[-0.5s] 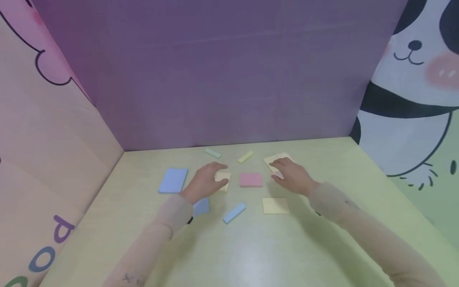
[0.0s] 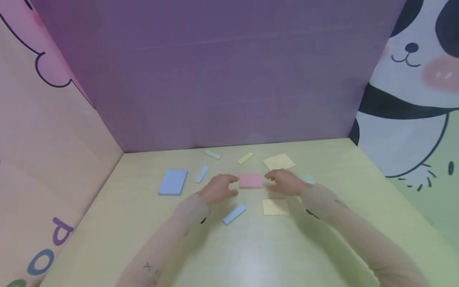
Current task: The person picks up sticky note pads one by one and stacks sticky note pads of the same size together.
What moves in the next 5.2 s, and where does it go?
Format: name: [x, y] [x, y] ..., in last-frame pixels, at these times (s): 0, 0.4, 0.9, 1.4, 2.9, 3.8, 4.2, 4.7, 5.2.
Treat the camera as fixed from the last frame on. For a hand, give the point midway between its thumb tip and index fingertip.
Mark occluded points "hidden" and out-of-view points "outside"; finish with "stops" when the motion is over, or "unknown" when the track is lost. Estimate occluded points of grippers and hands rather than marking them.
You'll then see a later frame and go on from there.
right hand: [267, 181] [260, 179] [259, 183] [259, 186] [264, 180] [276, 205] stops

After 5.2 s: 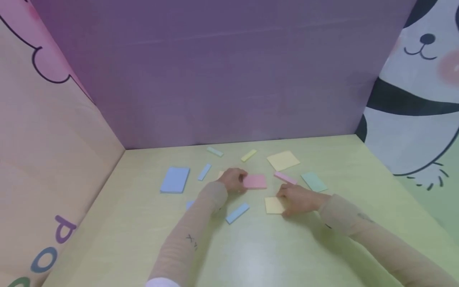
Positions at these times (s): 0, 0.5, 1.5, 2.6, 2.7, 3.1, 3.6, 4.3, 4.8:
yellow rectangular sticky note pad: [278, 205] [276, 204] [266, 183] [259, 180] [258, 180] [256, 180] stops
right hand: [280, 205] [279, 205] [270, 184] [262, 181] [261, 181] [258, 181] stops

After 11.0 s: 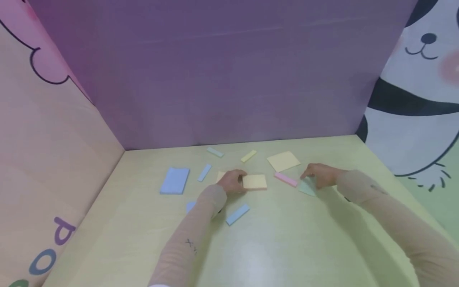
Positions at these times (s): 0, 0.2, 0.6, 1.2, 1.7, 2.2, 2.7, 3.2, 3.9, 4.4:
green sticky note pad: [308, 186] [306, 187] [305, 186] [302, 186] [302, 186] [303, 186] [304, 187] [304, 188] [302, 187] [296, 183]
right hand: [311, 183] [310, 184] [309, 185] [307, 185] [305, 183] [305, 186] [306, 188] [306, 188] [305, 187] [299, 183]

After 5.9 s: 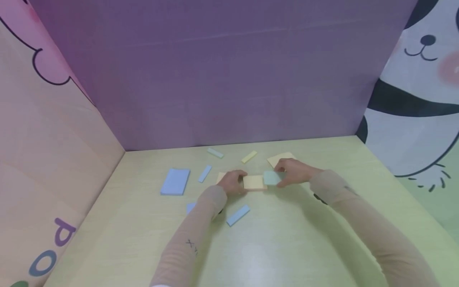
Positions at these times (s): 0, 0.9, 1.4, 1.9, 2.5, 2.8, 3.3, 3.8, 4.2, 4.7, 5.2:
green sticky note pad: [275, 178] [263, 179] [262, 179] [257, 179] stops
right hand: [277, 178] [266, 180] [265, 180] [260, 181] [257, 182] [257, 182] [256, 182] [256, 182] [259, 174] [264, 182] [263, 183]

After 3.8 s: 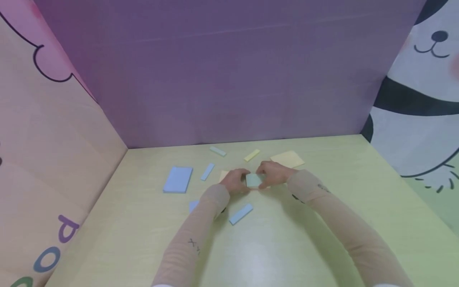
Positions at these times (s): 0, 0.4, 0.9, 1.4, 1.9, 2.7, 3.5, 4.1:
left hand: [251, 181] [250, 182] [251, 182] [251, 181] [251, 181] [251, 180] [229, 180] [227, 184]

